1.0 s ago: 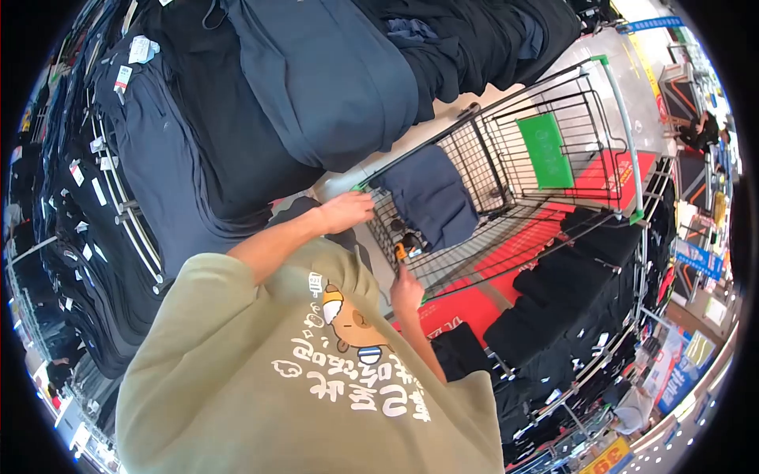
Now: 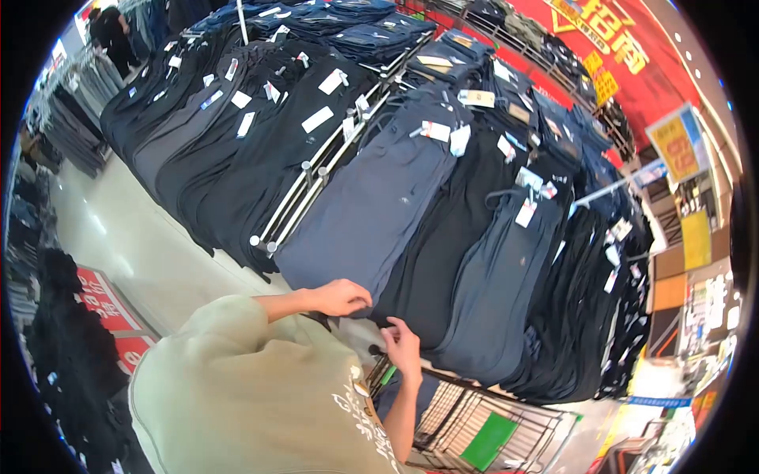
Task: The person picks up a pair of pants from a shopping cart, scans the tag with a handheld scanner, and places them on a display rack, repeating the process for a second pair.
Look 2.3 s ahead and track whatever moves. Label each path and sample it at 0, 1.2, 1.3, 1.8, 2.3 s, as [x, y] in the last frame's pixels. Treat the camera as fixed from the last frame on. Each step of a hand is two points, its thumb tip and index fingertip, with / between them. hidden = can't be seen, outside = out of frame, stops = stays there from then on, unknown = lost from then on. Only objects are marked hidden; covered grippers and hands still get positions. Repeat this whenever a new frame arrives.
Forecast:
gray-blue sweatpants with tags: [362, 216] [362, 216] [374, 193] [351, 225] [344, 269]
left hand: [362, 308]/[368, 305] [308, 229]/[312, 226] [307, 226]/[311, 223] [309, 193]/[307, 172] [338, 224]/[341, 228]
right hand: [384, 330]/[390, 319] [439, 134]/[442, 126] [439, 124]/[441, 116] [374, 175]/[377, 167] [375, 219]/[381, 217]

